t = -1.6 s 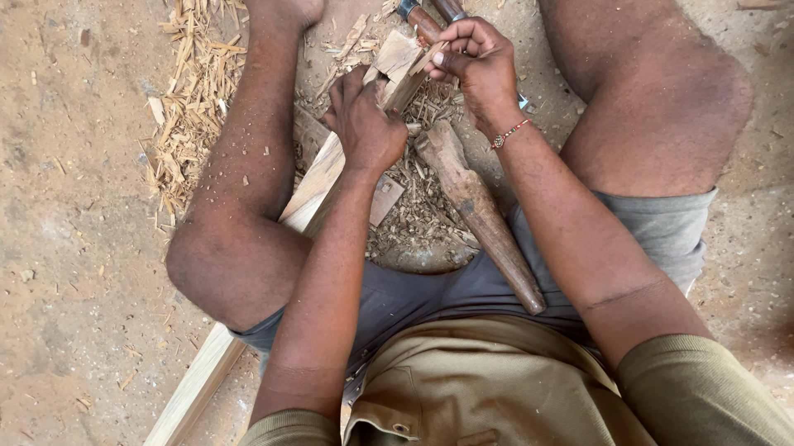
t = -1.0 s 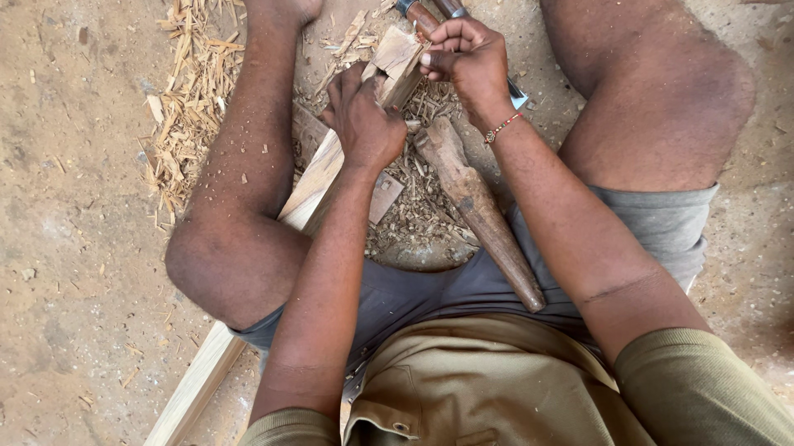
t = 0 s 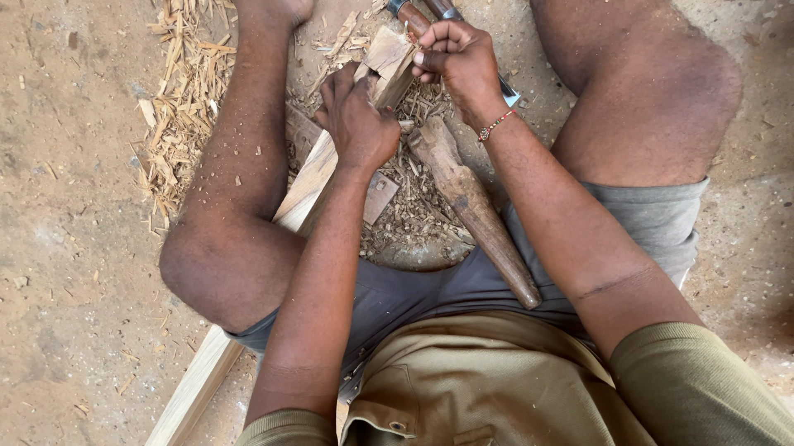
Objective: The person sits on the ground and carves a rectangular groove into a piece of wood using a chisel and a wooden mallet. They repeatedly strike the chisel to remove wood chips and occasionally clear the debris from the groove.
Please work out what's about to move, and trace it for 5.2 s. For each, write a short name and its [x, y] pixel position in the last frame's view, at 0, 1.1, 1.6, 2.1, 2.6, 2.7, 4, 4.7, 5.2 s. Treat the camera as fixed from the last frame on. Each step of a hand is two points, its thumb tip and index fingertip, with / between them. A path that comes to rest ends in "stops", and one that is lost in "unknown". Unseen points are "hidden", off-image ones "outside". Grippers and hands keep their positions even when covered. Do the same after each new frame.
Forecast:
thin wood splinter: [408, 58] [409, 60] [411, 64] [442, 51] [421, 68] [424, 60] [412, 53] stops
right hand: [419, 54]/[421, 44] [420, 55]/[421, 47] [424, 59]/[425, 55] [456, 37]/[453, 31] [427, 68]/[420, 58] [425, 67]/[415, 57] [420, 51]/[420, 37] [421, 48]/[424, 39] [421, 52]/[429, 36]

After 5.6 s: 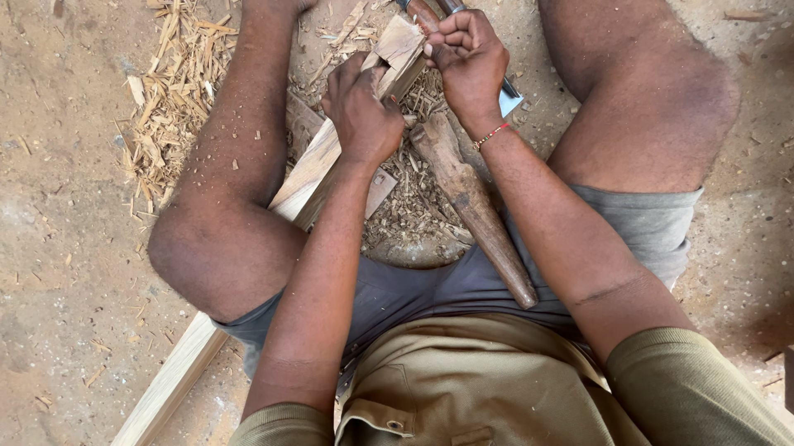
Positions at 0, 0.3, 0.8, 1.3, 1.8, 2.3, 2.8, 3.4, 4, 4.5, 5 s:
thin wood splinter: [421, 48] [421, 47] [418, 53] [399, 72] [413, 61] [426, 51] [431, 43] [423, 47] [422, 48] [419, 51] [458, 24]
right hand: [434, 40]/[441, 29] [433, 40]/[441, 29] [429, 45]/[437, 40] [405, 72]/[407, 81] [447, 66]/[446, 73] [431, 54]/[433, 50] [438, 45]/[436, 45] [431, 48]/[430, 38] [432, 44]/[432, 37] [427, 46]/[430, 43] [481, 7]/[483, 1]

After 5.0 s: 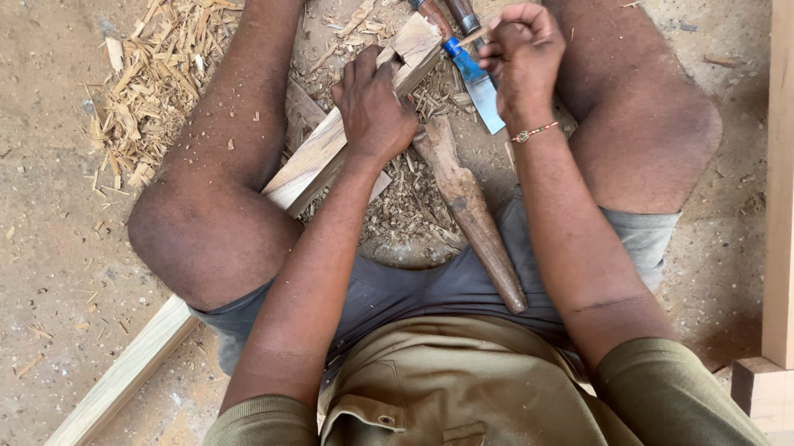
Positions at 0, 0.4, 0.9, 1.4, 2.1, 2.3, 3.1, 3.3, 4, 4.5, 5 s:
narrow chisel with dark wooden handle: [470, 25] [470, 25] [470, 25] [470, 25] [470, 25] [470, 25] [470, 25] [477, 22] [457, 94] [385, 111] [373, 116]
left hand: [402, 105]/[388, 67] [399, 106]/[390, 70] [399, 104]/[392, 72] [406, 107]/[403, 79] [283, 104]/[285, 95] [273, 91]/[278, 86] [298, 124]/[298, 114] [306, 118]/[308, 108] [586, 53]/[583, 33] [528, 75]/[516, 38] [479, 87]/[472, 66]
right hand: [496, 23]/[499, 18] [455, 64]/[455, 57] [460, 61]/[455, 57] [471, 35]/[465, 32] [488, 19]/[484, 15] [479, 15]/[475, 9] [521, 27]/[517, 24] [509, 42]/[512, 37] [510, 63]/[502, 56] [419, 91]/[416, 82] [379, 93]/[383, 80]

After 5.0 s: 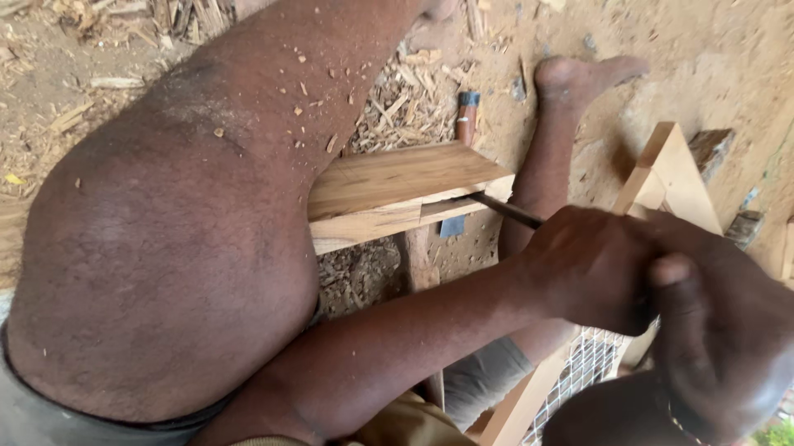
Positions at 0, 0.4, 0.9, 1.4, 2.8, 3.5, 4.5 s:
narrow chisel with dark wooden handle: [546, 228] [592, 253] [574, 243] [566, 240] [583, 235] [696, 319] [477, 182]
left hand: [655, 301]/[655, 279] [628, 304]/[648, 275] [645, 317]/[659, 289] [642, 310]/[632, 288] [594, 259]/[595, 240] [594, 261]/[624, 257] [452, 220]/[477, 195]
right hand: [642, 263]/[624, 236] [611, 241]/[598, 210] [692, 264]/[667, 224] [708, 282]/[683, 237] [598, 263]/[600, 253] [485, 238]/[486, 230] [436, 184]/[443, 171]

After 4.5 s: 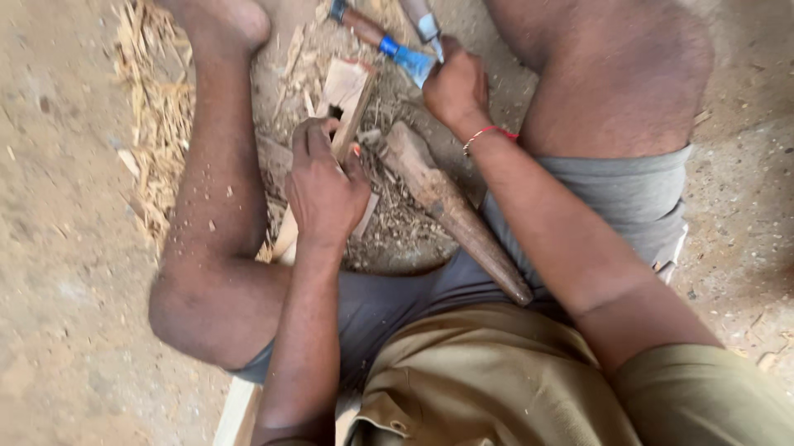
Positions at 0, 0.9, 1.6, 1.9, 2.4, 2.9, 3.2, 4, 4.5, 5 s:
left hand: [350, 154]/[330, 127] [364, 154]/[334, 113] [356, 155]/[328, 114] [354, 155]/[327, 114] [358, 154]/[329, 113] [357, 154]/[328, 110] [362, 154]/[328, 109] [354, 150]/[328, 113] [360, 152]/[334, 110] [366, 159]/[336, 109]
right hand: [440, 65]/[438, 45] [366, 93]/[366, 92] [366, 90]/[363, 88] [362, 93]/[361, 91] [363, 86]/[363, 87] [367, 80]/[365, 82] [373, 84]/[371, 81] [371, 94]/[369, 92] stops

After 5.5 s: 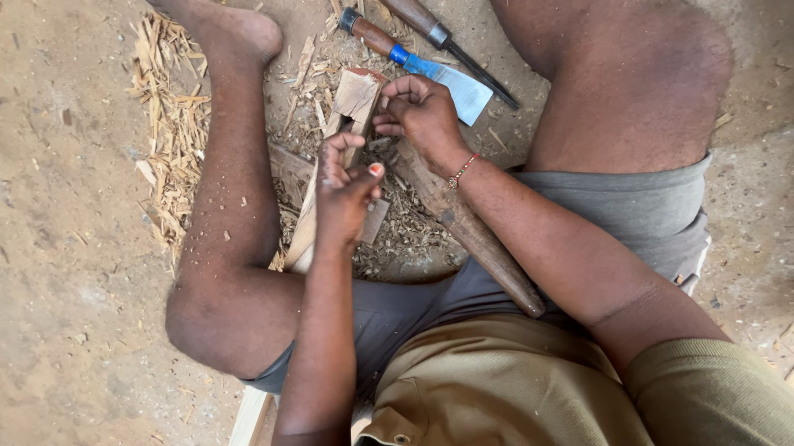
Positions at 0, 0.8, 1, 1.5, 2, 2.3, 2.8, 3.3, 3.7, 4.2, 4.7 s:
narrow chisel with dark wooden handle: [443, 40] [443, 40] [443, 40] [443, 40] [443, 40] [443, 40] [443, 40] [443, 40] [443, 40] outside outside
left hand: [377, 170]/[359, 138] [306, 245]/[303, 217] [297, 242]/[298, 221] [300, 254]/[302, 240] [311, 256]/[317, 240] [321, 266]/[322, 238] [320, 243]/[323, 225] [338, 215]/[305, 189] [360, 191]/[326, 166] [348, 194]/[329, 169] [323, 212]/[319, 197]
right hand: [389, 102]/[384, 95] [418, 87]/[410, 78] [413, 81]/[406, 71] [427, 85]/[421, 64] [417, 83]/[410, 60] [418, 75]/[413, 60] [431, 78]/[423, 54] [460, 35]/[452, 12] [448, 36]/[439, 11] [435, 19]/outside outside

